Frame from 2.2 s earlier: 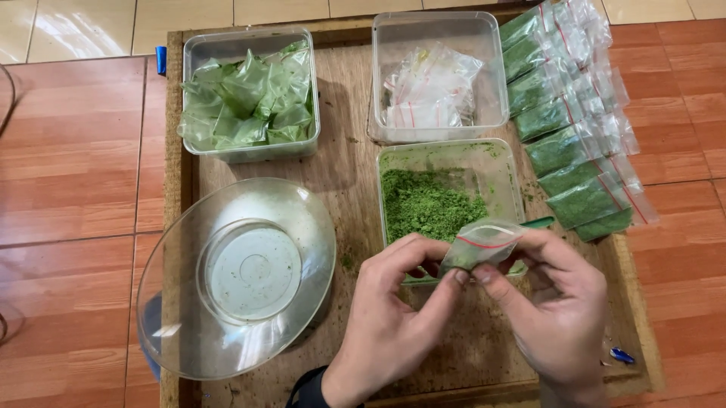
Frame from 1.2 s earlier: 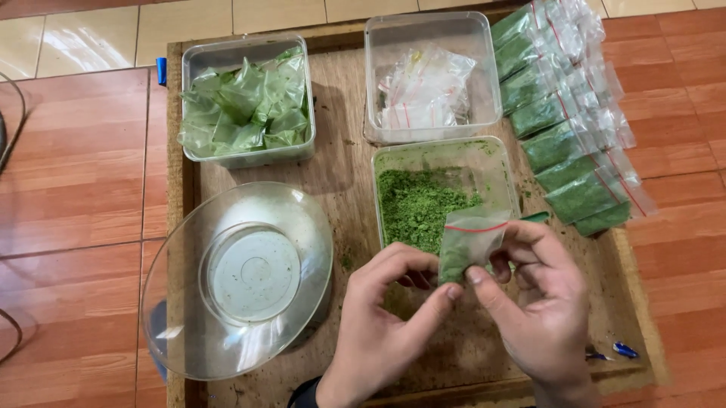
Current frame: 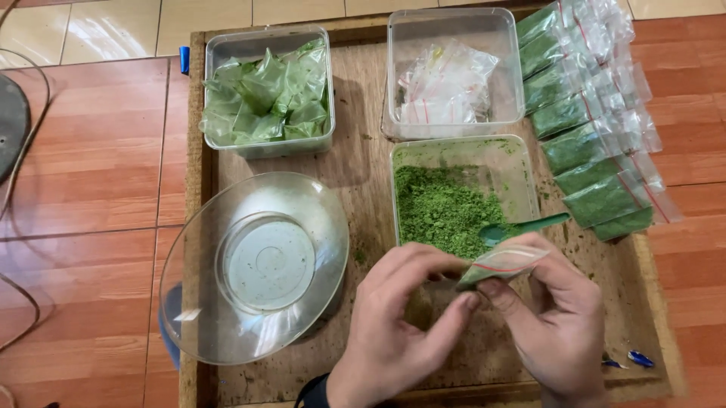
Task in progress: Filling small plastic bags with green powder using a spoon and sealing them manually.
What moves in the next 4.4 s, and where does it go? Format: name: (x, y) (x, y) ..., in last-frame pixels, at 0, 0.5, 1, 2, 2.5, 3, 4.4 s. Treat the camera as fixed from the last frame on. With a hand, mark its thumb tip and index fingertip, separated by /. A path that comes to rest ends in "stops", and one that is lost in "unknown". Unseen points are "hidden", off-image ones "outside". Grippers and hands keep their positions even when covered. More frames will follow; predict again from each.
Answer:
small zip bag with red seal: (499, 266) (484, 267) (491, 265) (484, 267) (483, 257) (475, 261) (484, 274)
left hand: (474, 292)/(467, 270) (455, 276)/(454, 265) (449, 272)/(446, 272) (465, 288)/(448, 263) (443, 280)/(451, 269) (457, 293)/(448, 291) (458, 285)/(454, 279)
right hand: (482, 277)/(477, 273) (468, 285)/(472, 258) (479, 276)/(477, 260) (472, 281)/(474, 265) (469, 282)/(470, 260) (476, 282)/(469, 270) (468, 292)/(468, 276)

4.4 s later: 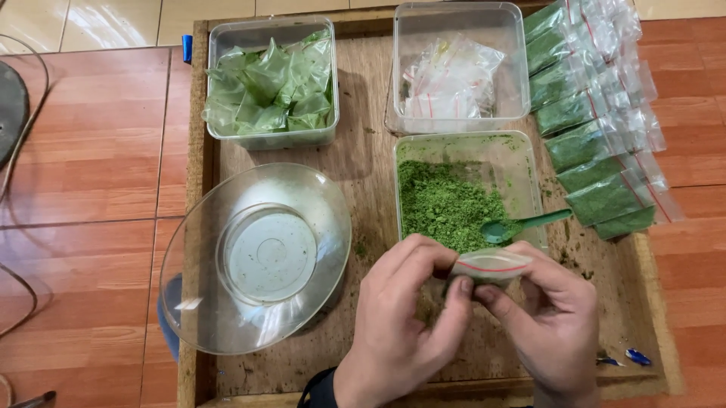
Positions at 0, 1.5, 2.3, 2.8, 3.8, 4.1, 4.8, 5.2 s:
small zip bag with red seal: (490, 267) (499, 273) (494, 275) (491, 277) (479, 263) (465, 256) (424, 269) (419, 285)
green plastic spoon: (526, 223) (526, 223) (526, 223) (526, 223) (526, 223) (526, 223) (525, 220) (502, 192)
left hand: (465, 277)/(461, 272) (483, 298)/(476, 281) (491, 318)/(469, 277) (472, 291)/(470, 280) (460, 278)/(455, 276) (496, 295)/(436, 218) (459, 303)/(423, 232) (449, 313)/(425, 249)
right hand: (473, 286)/(474, 270) (493, 283)/(489, 273) (491, 278)/(490, 281) (481, 289)/(481, 276) (475, 279)/(473, 261) (467, 281)/(479, 276) (526, 232)/(533, 208) (502, 195)/(516, 191)

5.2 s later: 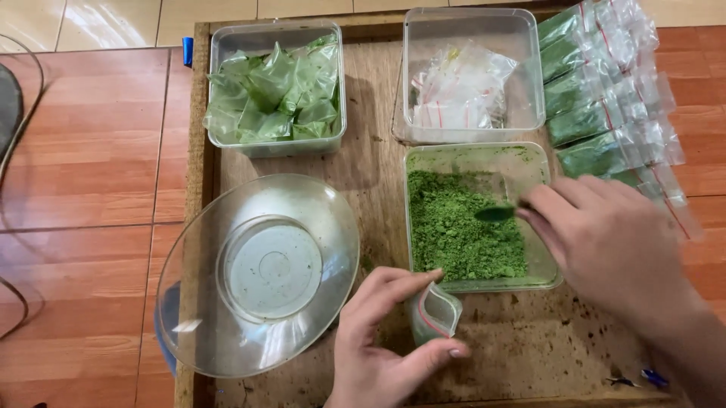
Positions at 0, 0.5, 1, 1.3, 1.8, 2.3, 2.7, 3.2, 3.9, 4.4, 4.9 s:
small zip bag with red seal: (436, 314) (426, 313) (424, 318) (433, 318) (431, 307) (446, 307) (448, 309) (448, 310) (452, 319) (481, 255) (496, 242)
green plastic spoon: (518, 211) (486, 226) (464, 218) (517, 205) (503, 220) (490, 227) (484, 231) (482, 230) (501, 228) (574, 202) (568, 215)
left hand: (468, 347)/(441, 274) (460, 350)/(435, 272) (458, 356)/(431, 278) (467, 355)/(439, 275) (466, 332)/(438, 269) (478, 334)/(453, 276) (482, 335)/(455, 277) (481, 340)/(455, 278) (486, 348)/(456, 289) (514, 270)/(472, 225) (534, 258)/(493, 217)
right hand: (518, 214)/(532, 210) (505, 238)/(487, 228) (477, 231)/(461, 223) (535, 205)/(528, 195) (514, 223)/(496, 215) (504, 229)/(481, 224) (491, 223)/(476, 223) (490, 227)/(474, 224) (515, 215)/(501, 218) (592, 180)/(574, 189) (545, 215)/(527, 184)

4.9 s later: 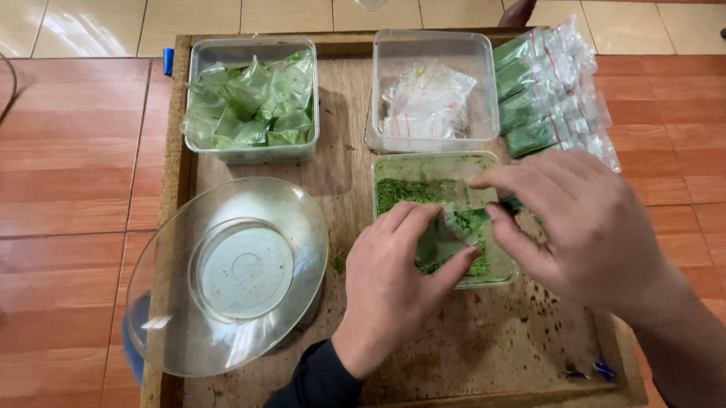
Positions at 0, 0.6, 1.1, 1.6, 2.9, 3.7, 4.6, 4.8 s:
small zip bag with red seal: (446, 236) (431, 236) (424, 245) (440, 247) (454, 249) (454, 265) (446, 272) (443, 266)
green plastic spoon: (503, 209) (502, 207) (491, 227) (523, 200) hidden hidden (491, 242) (491, 242)
left hand: (478, 249)/(444, 213) (457, 258)/(429, 213) (451, 267)/(422, 223) (461, 262)/(432, 221) (467, 271)/(440, 244) (439, 281)/(435, 278) (427, 267)/(425, 262) (424, 265)/(425, 246)
right hand: (486, 210)/(471, 183) (517, 207)/(506, 200) (499, 223)/(495, 218) (541, 183)/(528, 187) (461, 269)/(472, 234) (467, 277)/(468, 248) (464, 274)/(468, 268) (464, 270)/(467, 264)

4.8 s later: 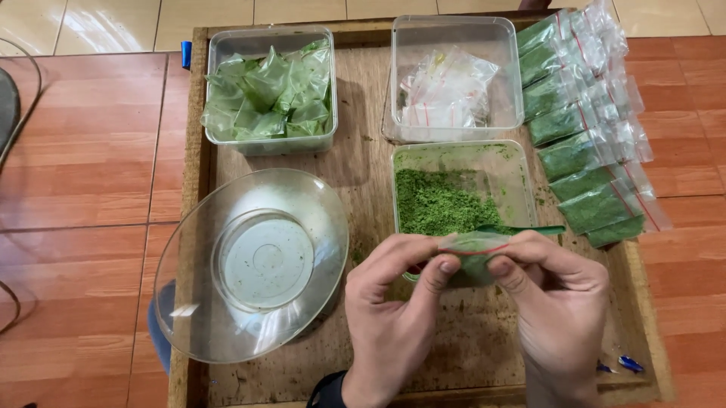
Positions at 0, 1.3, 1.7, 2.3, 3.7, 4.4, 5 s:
small zip bag with red seal: (472, 257) (473, 262) (470, 259) (486, 253) (482, 257) (472, 262) (475, 262)
left hand: (454, 256)/(455, 237) (484, 269)/(461, 267) (481, 264)/(474, 248) (492, 290)/(466, 280) (478, 275)/(466, 268) (458, 264)/(456, 256) (460, 265)/(467, 252)
right hand: (492, 261)/(495, 256) (488, 263)/(491, 261) (489, 265)/(490, 260) (493, 268)/(511, 269) (493, 265)/(490, 269) (482, 270)/(481, 253) (488, 265)/(487, 260)

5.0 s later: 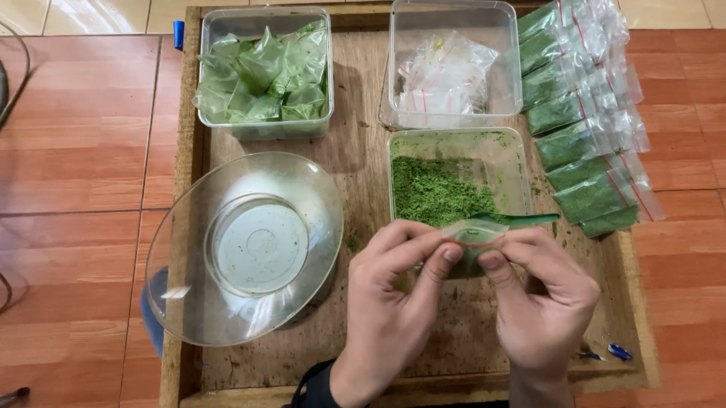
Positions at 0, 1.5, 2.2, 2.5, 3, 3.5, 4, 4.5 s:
small zip bag with red seal: (471, 246) (469, 252) (470, 257) (470, 259) (473, 261) (481, 261) (474, 258) (464, 259)
left hand: (455, 247)/(463, 235) (446, 246)/(449, 246) (458, 274)/(451, 277) (453, 270)/(451, 270) (473, 289)/(449, 289) (449, 271)/(454, 264) (449, 262)/(455, 260) (472, 268)/(464, 262)
right hand: (484, 250)/(483, 245) (488, 254)/(492, 250) (482, 264)/(475, 257) (476, 264)/(467, 260) (472, 273)/(470, 266) (490, 267)/(474, 247) (499, 253)/(482, 249) (485, 265)/(485, 248)

